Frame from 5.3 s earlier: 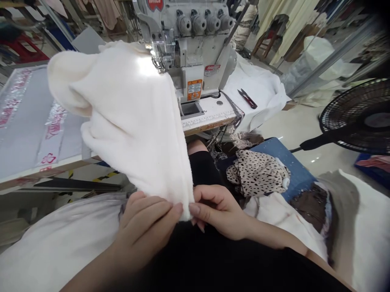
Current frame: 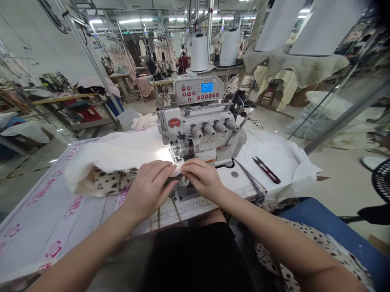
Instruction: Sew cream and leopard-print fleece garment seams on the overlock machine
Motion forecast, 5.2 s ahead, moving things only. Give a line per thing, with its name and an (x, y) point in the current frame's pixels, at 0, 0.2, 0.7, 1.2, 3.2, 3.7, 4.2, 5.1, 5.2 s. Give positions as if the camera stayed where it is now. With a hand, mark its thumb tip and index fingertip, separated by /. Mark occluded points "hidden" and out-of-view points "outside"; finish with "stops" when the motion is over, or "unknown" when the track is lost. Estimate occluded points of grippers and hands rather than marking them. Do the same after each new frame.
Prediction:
cream fleece garment with leopard-print section: (119, 158) (117, 159) (108, 156) (102, 166) hidden outside (46, 254) outside outside
left hand: (173, 184)/(177, 172) (166, 178)/(175, 172) (161, 146)/(166, 150) (59, 161)/(70, 158) unknown
right hand: (186, 174)/(180, 174) (186, 176)/(179, 178) (199, 185)/(193, 183) (198, 187)/(195, 191) unknown

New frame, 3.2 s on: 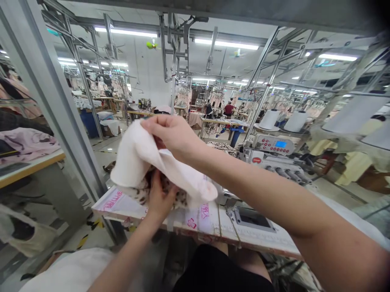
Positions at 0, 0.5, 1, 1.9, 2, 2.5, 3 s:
cream fleece garment with leopard-print section: (155, 169) (168, 206) (193, 201) (172, 167) (172, 143) (167, 191) (164, 193)
right hand: (140, 120)/(146, 133) (179, 198)/(172, 172) (201, 158)/(196, 160) (208, 125)/(213, 125) (216, 103)/(218, 104) (210, 231)/(199, 222) (181, 241)/(174, 214)

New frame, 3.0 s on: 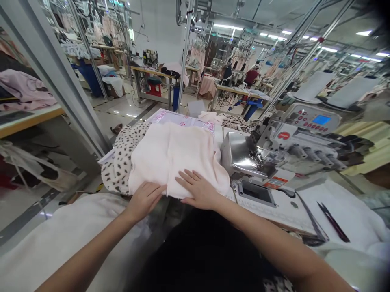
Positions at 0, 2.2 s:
cream fleece garment with leopard-print section: (168, 158) outside

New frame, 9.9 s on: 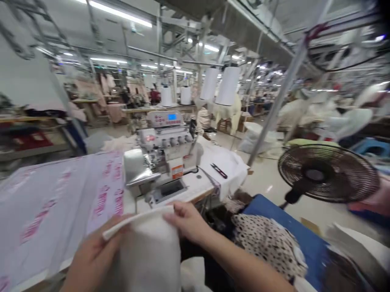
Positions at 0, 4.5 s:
cream fleece panel: (151, 250) (145, 197)
leopard-print fleece piece: (267, 243) (224, 218)
left hand: (128, 225)/(132, 216) (218, 253)/(201, 213)
right hand: (164, 215)/(162, 214) (228, 242)/(215, 223)

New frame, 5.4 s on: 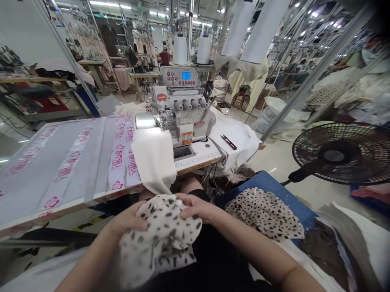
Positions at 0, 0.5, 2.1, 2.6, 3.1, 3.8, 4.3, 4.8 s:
leopard-print fleece piece: (161, 237) (167, 238) (144, 194) (155, 174) (155, 163) (156, 161) (157, 158) (163, 158)
left hand: (149, 225)/(166, 210) (155, 212)/(162, 201) (166, 131)/(158, 134) (163, 127)/(160, 131) (162, 131)/(158, 136) (162, 129)/(157, 133) (161, 128)/(157, 132) (162, 136)/(166, 131)
right hand: (182, 218)/(169, 201) (176, 216)/(172, 200) (175, 215)/(174, 212) (166, 168)/(172, 170) (165, 174)/(176, 178) (167, 169)/(179, 172) (168, 165)/(180, 167) (171, 167)/(183, 168)

